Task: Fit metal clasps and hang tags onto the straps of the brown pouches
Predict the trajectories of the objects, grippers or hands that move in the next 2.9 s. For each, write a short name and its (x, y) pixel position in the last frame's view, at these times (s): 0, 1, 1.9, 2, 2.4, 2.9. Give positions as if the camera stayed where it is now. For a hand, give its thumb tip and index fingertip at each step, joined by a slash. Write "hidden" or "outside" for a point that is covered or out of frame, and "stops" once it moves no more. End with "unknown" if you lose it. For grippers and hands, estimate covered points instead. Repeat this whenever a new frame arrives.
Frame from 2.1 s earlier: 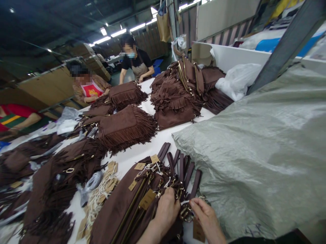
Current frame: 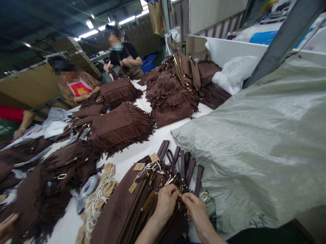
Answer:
kraft hang tag with white string: hidden (202, 228) (202, 227) (202, 227) (200, 220) (198, 212)
left hand: (176, 191)/(177, 196) (176, 188)/(175, 187) (179, 191)/(179, 188) (181, 193)/(180, 187) (181, 192)/(181, 194) (179, 189)/(177, 190)
right hand: (182, 195)/(180, 200) (181, 190)/(179, 194) (184, 190)/(182, 195) (184, 190)/(182, 195) (189, 191)/(185, 193) (194, 210)/(194, 213)

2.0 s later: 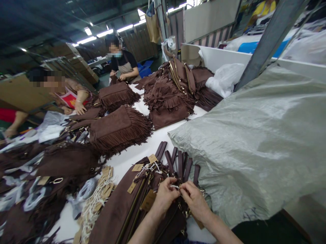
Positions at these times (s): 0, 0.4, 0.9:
kraft hang tag with white string: (200, 222) (197, 216) (195, 209)
left hand: (178, 191)/(178, 186) (179, 190)/(179, 192) (177, 187)/(175, 188)
right hand: (182, 189)/(180, 193) (186, 189)/(183, 191) (192, 208)/(192, 211)

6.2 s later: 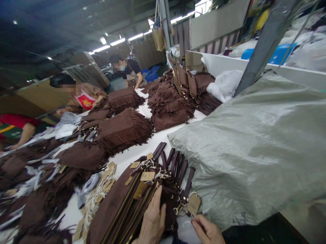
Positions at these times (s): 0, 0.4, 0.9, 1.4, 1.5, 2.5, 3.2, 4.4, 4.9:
brown fringed pouch with strap and clasp: (170, 213) (170, 213) (150, 223) (149, 222) (149, 223) (145, 223) (145, 222) (154, 208) (150, 213)
left hand: (160, 204)/(161, 188) (159, 186)/(163, 173) (173, 219)/(175, 211) (171, 212)/(172, 210) (170, 212)/(171, 210) (172, 212)/(171, 210) (172, 214)/(172, 211) (171, 209)/(173, 211) unknown
right hand: (191, 221)/(192, 230) (189, 216)/(189, 225) (186, 212)/(188, 221) (184, 213)/(184, 219) (183, 214)/(183, 219) (179, 210)/(180, 216) unknown

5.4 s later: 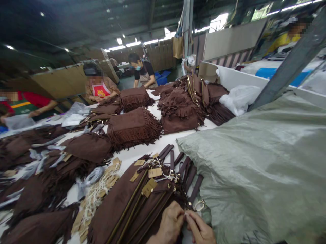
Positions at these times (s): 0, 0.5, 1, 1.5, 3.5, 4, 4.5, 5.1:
kraft hang tag with white string: hidden hidden hidden hidden hidden hidden (167, 211) (158, 185)
brown fringed pouch with strap and clasp: (157, 223) (155, 226) (154, 227) (154, 226) hidden hidden (149, 232) (144, 229)
right hand: (189, 218)/(185, 214) (184, 218)/(181, 223) (187, 217)/(185, 221) (186, 223)/(183, 224) unknown

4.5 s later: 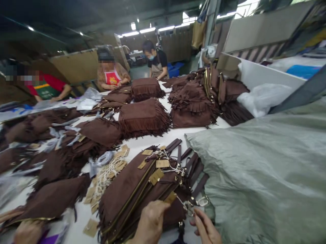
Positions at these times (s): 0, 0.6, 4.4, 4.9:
kraft hang tag with white string: (171, 199) (163, 172) stops
kraft hang tag with white string: hidden hidden (195, 185) (204, 202)
brown fringed pouch with strap and clasp: (153, 213) (149, 211) (148, 205) (148, 205)
brown fringed pouch with strap and clasp: hidden hidden (156, 207) (154, 216)
left hand: (162, 210)/(172, 208) (175, 211)/(180, 207) (179, 184)/(190, 195) (186, 197)/(186, 195)
right hand: (197, 214)/(193, 209) (186, 210)/(182, 207) (193, 184)/(192, 187) (202, 201)/(200, 201)

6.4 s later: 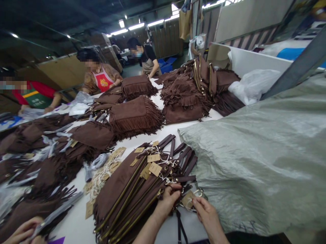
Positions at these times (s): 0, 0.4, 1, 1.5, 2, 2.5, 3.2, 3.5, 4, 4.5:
kraft hang tag with white string: (188, 200) (190, 200) (191, 196) (192, 195) (191, 194) (191, 194) (190, 194) (192, 193) hidden hidden
left hand: (180, 191)/(179, 187) (184, 202)/(183, 193) (177, 192)/(178, 193) (177, 192)/(180, 192) (177, 192)/(181, 191) (177, 193)/(182, 191) (177, 194)/(181, 191) (178, 192)/(182, 193) (174, 185)/(175, 190) (175, 186)/(178, 187)
right hand: (192, 199)/(191, 204) (192, 200)/(192, 205) (188, 191)/(188, 195) (184, 197)/(185, 196) (184, 195)/(185, 196) (184, 194)/(185, 195) (184, 194)/(184, 195) (183, 193)/(184, 194) (184, 194)/(184, 192) (181, 191)/(180, 193)

